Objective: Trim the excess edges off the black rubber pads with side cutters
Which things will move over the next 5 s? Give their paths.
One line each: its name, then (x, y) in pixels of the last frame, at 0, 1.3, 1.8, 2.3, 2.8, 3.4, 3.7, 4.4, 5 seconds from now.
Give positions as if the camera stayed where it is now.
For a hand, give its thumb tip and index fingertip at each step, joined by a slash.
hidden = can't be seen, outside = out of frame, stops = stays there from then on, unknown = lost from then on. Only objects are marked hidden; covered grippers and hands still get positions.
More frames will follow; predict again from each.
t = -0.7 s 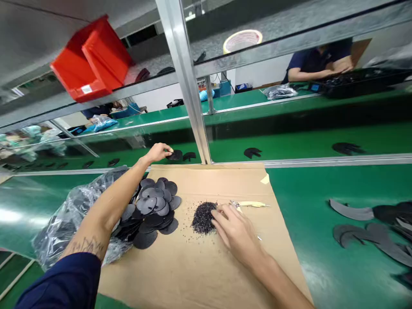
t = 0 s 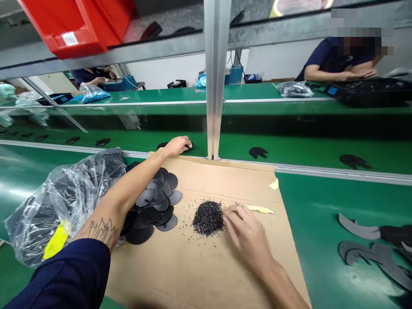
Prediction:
black crescent-shaped piece: (187, 147) (221, 220) (222, 232) (224, 225) (222, 226) (222, 225) (223, 224) (201, 231) (208, 224)
black round pad: hidden (145, 186) (218, 210) (227, 213) (219, 214) (218, 213) (221, 214) (197, 228) (204, 224)
left hand: (188, 148)/(190, 148) (145, 194)/(145, 183) (219, 206)/(216, 205) (228, 202)/(225, 203) (226, 196)/(217, 201) (222, 196)/(217, 198) (226, 199)/(220, 200) (207, 239)/(210, 225) (192, 215)/(199, 215)
right hand: (227, 215)/(221, 213) (219, 218)/(220, 212) (219, 225)/(217, 215) (221, 223)/(222, 212) (219, 225)/(223, 219) (218, 225)/(222, 219) (224, 224)/(229, 224) (210, 234)/(205, 233) (212, 227)/(207, 225)

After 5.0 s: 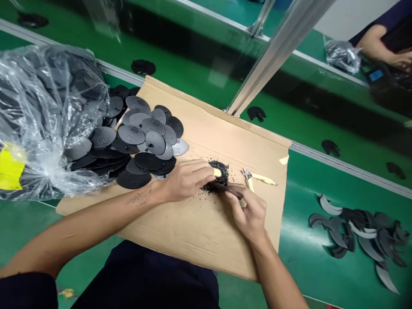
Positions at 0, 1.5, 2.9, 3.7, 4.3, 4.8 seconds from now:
black crescent-shaped piece: (225, 188) (219, 201) (214, 190) (211, 207) (209, 206) (211, 214)
black round pad: (220, 186) (216, 199) (212, 189) (210, 206) (208, 205) (210, 213)
left hand: (212, 177)/(217, 176) (221, 202)/(222, 196) (213, 182)/(221, 181) (220, 201)/(217, 203) (222, 203)/(217, 204) (223, 215)/(221, 213)
right hand: (226, 190)/(222, 188) (220, 197)/(214, 195) (233, 184)/(243, 165) (230, 198)/(224, 200) (227, 200)/(221, 201) (227, 205)/(222, 204)

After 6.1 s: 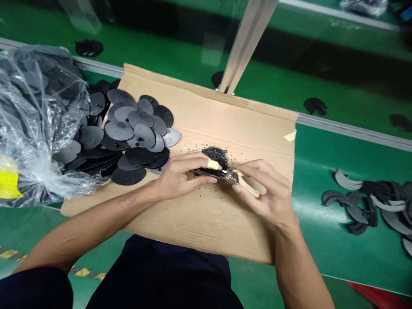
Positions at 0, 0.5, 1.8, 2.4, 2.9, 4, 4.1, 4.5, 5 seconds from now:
black crescent-shaped piece: (214, 174) (210, 178) (220, 179) (223, 181) (220, 181) (213, 173) (215, 171) (224, 182) (203, 105)
black round pad: (211, 173) (207, 177) (218, 179) (220, 180) (217, 180) (210, 173) (212, 171) (221, 182) (202, 104)
yellow-handled side cutters: (241, 179) (238, 180) (240, 174) (249, 188) (238, 181) (251, 159) (253, 155) (259, 158) (259, 158)
left hand: (219, 182)/(221, 171) (218, 184)/(220, 174) (217, 181)/(215, 170) (206, 172)/(222, 170) (211, 178)/(221, 173) (213, 173)/(219, 166) (215, 171)/(217, 163) (223, 190)/(222, 172) (196, 104)/(200, 107)
right hand: (231, 184)/(230, 168) (230, 182)/(230, 169) (231, 179)/(234, 167) (242, 184)/(239, 178) (235, 179)/(231, 170) (240, 163)/(242, 149) (247, 159)/(247, 145) (229, 181)/(227, 178) (244, 169)/(242, 165)

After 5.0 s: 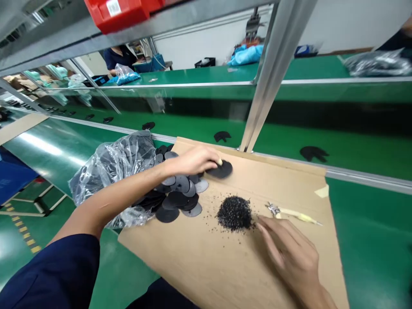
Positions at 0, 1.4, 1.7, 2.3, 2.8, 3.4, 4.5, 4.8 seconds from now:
black crescent-shaped piece: (220, 169) (177, 140) stops
black round pad: (220, 169) (177, 140) stops
black crescent-shaped piece: (222, 136) (254, 207) (251, 207) (238, 226) (238, 234) (235, 232) (239, 248) (238, 248)
black round pad: hidden hidden (184, 178) (233, 223) (228, 227) (228, 227) (225, 238) (225, 238)
left hand: (216, 165)/(220, 167) (184, 185)/(193, 180) (179, 181)/(180, 181) (236, 236)/(240, 215) (226, 225)/(235, 213) (232, 234)/(233, 205) (228, 240)/(228, 229) (227, 239)/(228, 229)
right hand: (259, 224)/(256, 220) (244, 224)/(249, 214) (249, 226)/(250, 215) (242, 232)/(233, 224) (234, 226)/(231, 228) (236, 226)/(237, 240) (235, 238)/(225, 226) (237, 238)/(225, 226)

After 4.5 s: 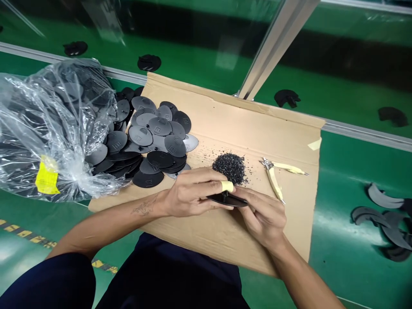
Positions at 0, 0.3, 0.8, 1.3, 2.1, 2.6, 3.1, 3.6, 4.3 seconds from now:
yellow-handled side cutters: (272, 167) (272, 167) (272, 167) (272, 167) (263, 164) (247, 185) (249, 188) (249, 190) (254, 198)
black crescent-shaped piece: (230, 200) (231, 200) (233, 199) (230, 200) (216, 170) (225, 182) (226, 185) (226, 186) (228, 191)
black round pad: (227, 199) (227, 199) (230, 198) (227, 199) (213, 170) (221, 181) (223, 184) (222, 184) (225, 189)
left hand: (232, 202)/(232, 191) (232, 202)/(232, 190) (230, 199)/(234, 190) (234, 207)/(238, 192) (223, 173)/(223, 165) (228, 187)/(227, 178) (230, 191)/(231, 180) (231, 191)/(232, 180) (234, 191)/(234, 182)
right hand: (236, 196)/(227, 187) (237, 197)/(228, 187) (233, 198)/(226, 189) (231, 201)/(224, 191) (260, 171)/(254, 157) (239, 188)/(241, 173) (240, 192)/(242, 175) (244, 191)/(243, 180) (244, 192)/(245, 189)

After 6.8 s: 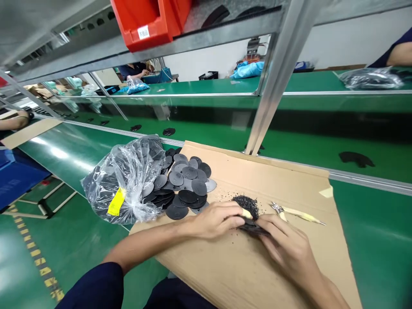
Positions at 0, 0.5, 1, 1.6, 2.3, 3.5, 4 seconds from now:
black crescent-shaped piece: (254, 227) (224, 153) hidden hidden (205, 150) stops
black round pad: (250, 227) (223, 153) hidden hidden (205, 150) stops
black crescent-shaped piece: (261, 148) (261, 148) (261, 148) (232, 148) (259, 234) (245, 225) (244, 225)
black round pad: hidden hidden hidden hidden (200, 182) (243, 227) (242, 228)
left hand: (247, 223)/(252, 217) (219, 148)/(221, 150) (232, 145)/(236, 142) (229, 145)/(232, 145) (198, 185)/(202, 182) (241, 221)/(230, 219) (242, 221)/(230, 221)
right hand: (264, 224)/(255, 225) (269, 221)/(262, 213) (266, 221)/(258, 218) (261, 218)/(263, 198) (253, 219)/(255, 217) (242, 224)/(246, 231) (242, 224)/(248, 234)

